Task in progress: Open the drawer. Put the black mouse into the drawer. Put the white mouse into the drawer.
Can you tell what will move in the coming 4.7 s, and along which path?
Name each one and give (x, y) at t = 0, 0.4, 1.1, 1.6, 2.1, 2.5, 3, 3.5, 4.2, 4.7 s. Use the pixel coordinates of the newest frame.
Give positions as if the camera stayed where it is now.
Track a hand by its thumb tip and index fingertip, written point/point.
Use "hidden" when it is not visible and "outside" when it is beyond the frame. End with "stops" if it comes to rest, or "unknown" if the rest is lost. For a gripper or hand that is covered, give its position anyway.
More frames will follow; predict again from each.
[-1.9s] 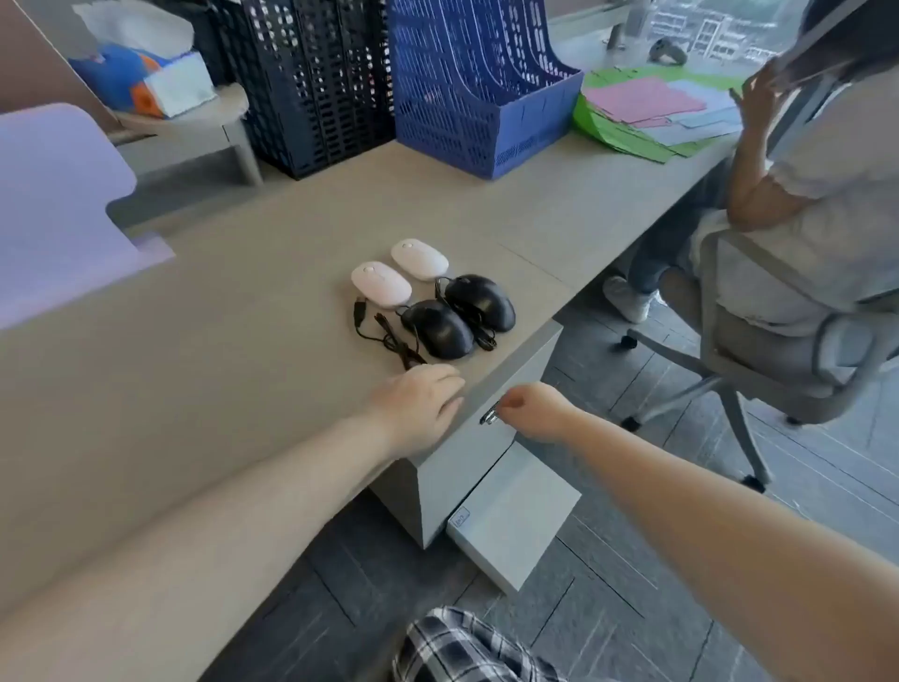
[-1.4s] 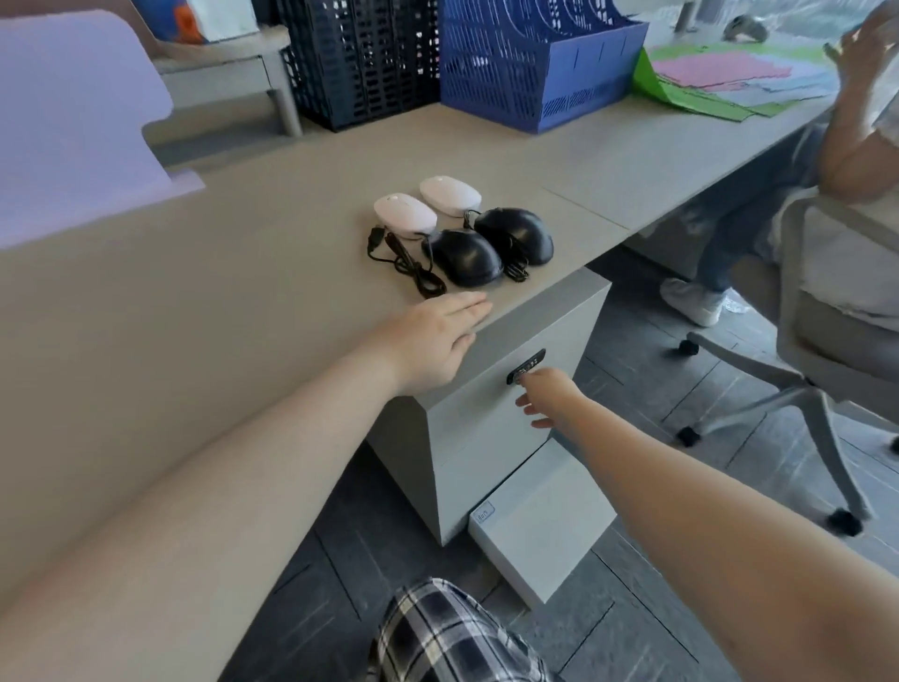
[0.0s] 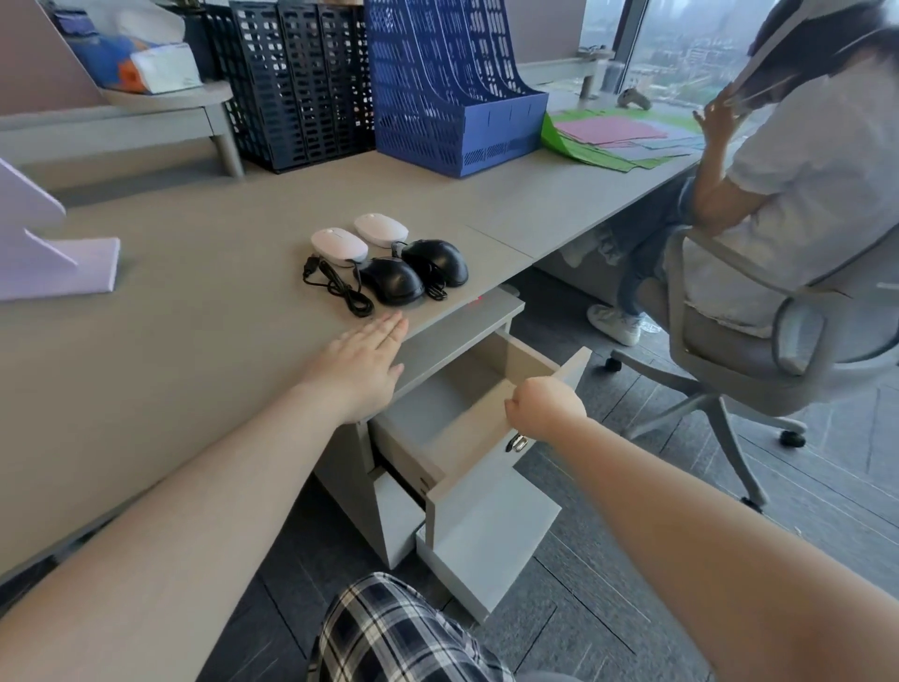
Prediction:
grey cabinet drawer: (471, 429) (500, 465) (522, 479) (536, 487) stops
black wired mouse: (391, 281) (391, 281) (391, 281) (401, 284) (393, 287) (473, 329) (512, 420) (454, 426) (466, 432) (466, 432)
black wired mouse: (435, 263) (435, 263) (435, 263) (435, 263) (438, 265) (511, 308) (553, 393) (501, 398) (496, 407) (496, 407)
left hand: (401, 356)/(401, 309) (403, 367)/(399, 315) (408, 361)/(401, 319) (428, 311)/(402, 259) (400, 307)/(395, 265) (467, 345)/(484, 303) (502, 437)/(524, 401) (482, 455)/(471, 414) (479, 394)/(471, 389) (404, 275)/(383, 249)
right hand: (517, 397)/(527, 416) (593, 440)/(606, 458) (617, 445)/(612, 446) (446, 279)/(459, 249) (437, 284)/(439, 247) (507, 334)/(512, 291) (551, 407)/(551, 379) (499, 414)/(502, 381) (507, 366)/(504, 355) (449, 275)/(454, 262)

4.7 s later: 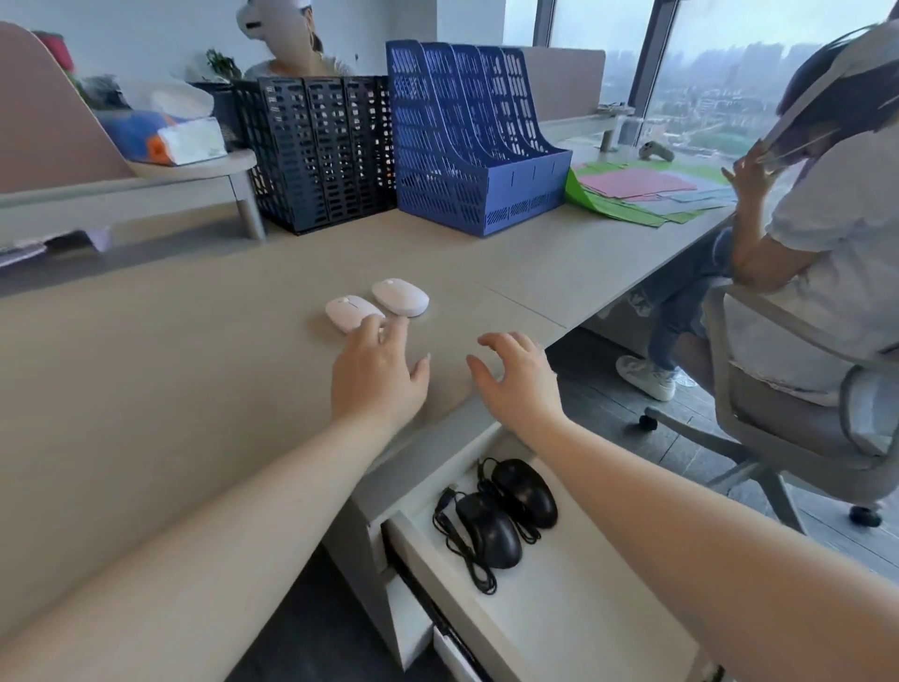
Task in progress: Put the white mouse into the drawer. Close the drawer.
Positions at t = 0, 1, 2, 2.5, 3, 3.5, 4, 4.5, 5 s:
grey cabinet drawer: (562, 591) (562, 591) (562, 591) (562, 591) (562, 591) (562, 591) (562, 591) (547, 564) (508, 523)
white wireless mouse: (354, 314) (371, 322) (586, 601) (580, 617) (580, 608) (577, 624) stops
white wireless mouse: (400, 297) (409, 300) (608, 521) (593, 554) (584, 562) (598, 574) stops
left hand: (424, 355)/(401, 325) (406, 330)/(349, 291) (622, 627)/(562, 547) (615, 646)/(558, 563) (622, 653)/(544, 538) (596, 584)/(548, 523) (582, 558)/(544, 522) (489, 406)/(467, 353) (432, 366)/(409, 340)
right hand: (474, 354)/(479, 336) (409, 308)/(424, 291) (606, 539)/(623, 493) (598, 580)/(604, 523) (596, 594)/(596, 546) (638, 553)/(632, 534) (743, 581)/(750, 535) (665, 549)/(687, 515) (597, 477)/(580, 476)

